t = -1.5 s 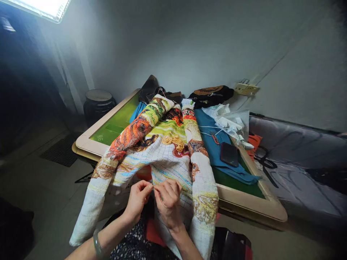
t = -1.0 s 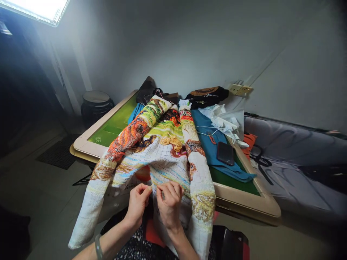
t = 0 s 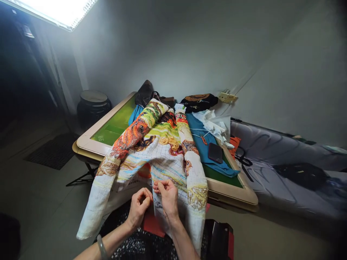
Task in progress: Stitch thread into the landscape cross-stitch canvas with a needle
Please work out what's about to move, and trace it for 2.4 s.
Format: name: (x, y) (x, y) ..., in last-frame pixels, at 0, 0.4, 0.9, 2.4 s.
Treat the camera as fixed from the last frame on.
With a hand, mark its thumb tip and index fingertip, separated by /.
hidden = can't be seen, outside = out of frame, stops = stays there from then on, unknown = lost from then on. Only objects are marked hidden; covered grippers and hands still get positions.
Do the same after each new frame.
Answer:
left hand: (152, 196)/(150, 204) (142, 189)/(142, 186) (146, 187)/(148, 187) (153, 183)/(152, 181)

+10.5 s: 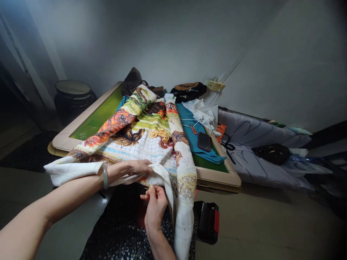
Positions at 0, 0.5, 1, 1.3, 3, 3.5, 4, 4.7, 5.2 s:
sewing needle: (147, 188) (147, 188) (148, 187) (149, 186) (152, 176) (154, 172) (153, 188) (165, 170) hidden
right hand: (152, 184)/(151, 188) (153, 185)/(151, 188) (153, 184)/(151, 188) (154, 183)/(153, 186) (154, 179)/(152, 177) (156, 172)/(154, 177) (158, 178)/(157, 183) (169, 164)/(168, 169) outside

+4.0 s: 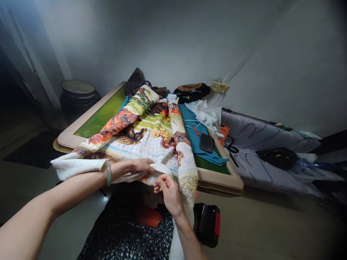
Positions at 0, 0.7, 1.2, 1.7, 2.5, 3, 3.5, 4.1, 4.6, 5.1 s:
landscape cross-stitch canvas: (149, 146) (149, 144) (147, 147) (146, 147) (147, 149) (147, 151) (147, 150) (145, 152) (143, 156) (145, 157)
sewing needle: (154, 186) (166, 169) hidden hidden hidden hidden hidden hidden hidden hidden
orange thread snips: (196, 131) (196, 131) (196, 131) (196, 131) (197, 131) (153, 181) (150, 179) (202, 167) stops
right hand: (158, 177)/(157, 182) (170, 163)/(169, 168) outside/(227, 259) (233, 210)/(225, 193) (195, 127)/(191, 129) (154, 187)/(161, 187) (149, 186)/(154, 185) (208, 160)/(210, 153) (185, 213)/(181, 202) (194, 209)/(191, 194)

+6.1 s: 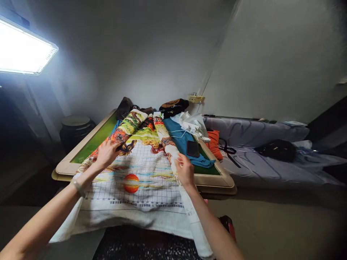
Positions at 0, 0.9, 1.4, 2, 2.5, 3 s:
yellow embroidery thread bundle: (150, 141) (159, 132) (164, 126) (157, 141) (138, 142) (134, 141)
left hand: (120, 151)/(121, 145) (138, 125)/(137, 128) (97, 105)/(99, 103) (106, 138)/(106, 135) (129, 147)/(129, 146) (127, 145)/(128, 146)
right hand: (176, 160)/(176, 154) (168, 133)/(167, 136) (180, 133)/(176, 136) (166, 138)/(166, 136) (139, 135)/(141, 137) (137, 139)/(140, 141)

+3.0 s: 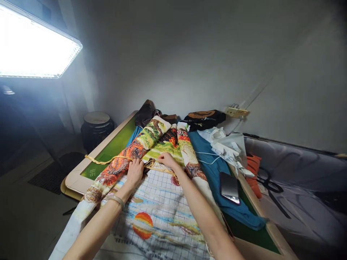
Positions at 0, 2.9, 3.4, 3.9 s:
yellow embroidery thread bundle: (151, 163) (178, 174) stops
single yellow thread strand: hidden (76, 207) (62, 224) (119, 230)
right hand: (155, 158)/(157, 160) (190, 225)/(191, 235) (189, 211)/(190, 218) (147, 235)/(146, 245)

